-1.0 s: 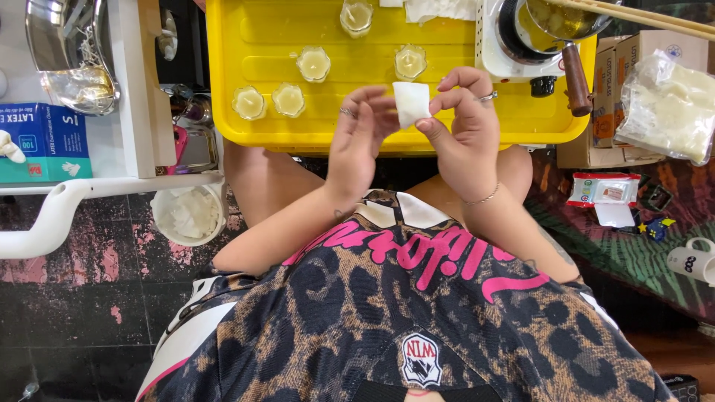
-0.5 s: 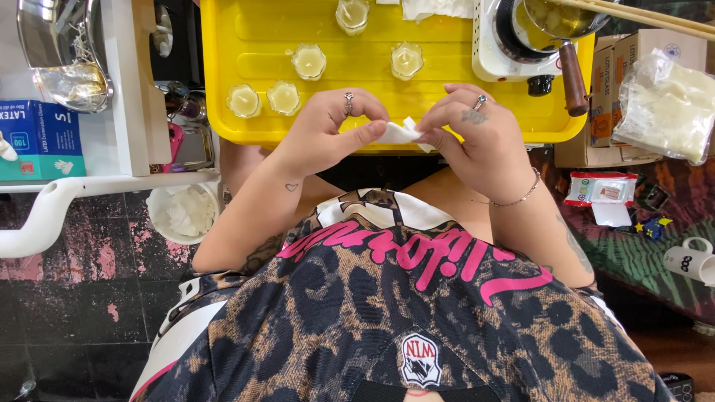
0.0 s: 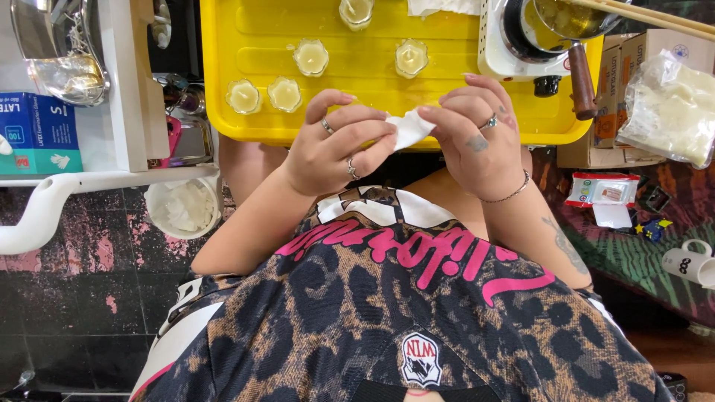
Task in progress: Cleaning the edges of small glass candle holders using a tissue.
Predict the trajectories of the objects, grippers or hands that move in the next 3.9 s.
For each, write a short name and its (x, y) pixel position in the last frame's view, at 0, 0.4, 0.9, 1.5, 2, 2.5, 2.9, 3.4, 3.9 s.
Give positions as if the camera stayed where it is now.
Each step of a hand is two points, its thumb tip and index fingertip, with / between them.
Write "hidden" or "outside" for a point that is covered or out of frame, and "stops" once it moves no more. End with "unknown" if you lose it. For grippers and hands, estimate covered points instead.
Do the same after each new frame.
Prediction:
white tissue: (410, 128) (402, 117) (400, 100) (423, 100) (351, 93) (333, 110) (345, 117) (363, 115) (388, 86)
left hand: (385, 142)/(392, 146) (377, 136)/(388, 142) (387, 124)/(397, 124) (325, 147)/(331, 123) (311, 159)/(323, 146) (329, 163)/(336, 160) (340, 142)/(329, 146) (339, 136)/(329, 138) (337, 133)/(329, 126)
right hand: (431, 120)/(425, 116) (430, 118)/(425, 108) (432, 113)/(415, 92) (433, 104)/(435, 95) (369, 99)/(356, 87) (358, 112)/(337, 109) (369, 117)/(348, 114) (394, 118)/(372, 120) (405, 89)/(397, 70)

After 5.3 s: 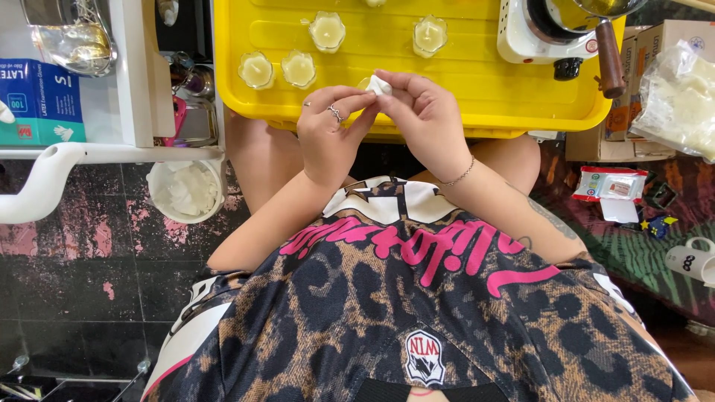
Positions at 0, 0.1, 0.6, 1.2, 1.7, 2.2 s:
left hand: (373, 105)/(369, 92) (374, 107)/(372, 92) (328, 116)/(331, 109) (327, 117)/(328, 111) (328, 116)/(329, 111) (321, 113)/(322, 108)
right hand: (386, 97)/(379, 76) (387, 100)/(383, 79) (369, 88)/(356, 85) (388, 94)/(375, 96) (400, 91)/(388, 98) (384, 72)/(380, 64)

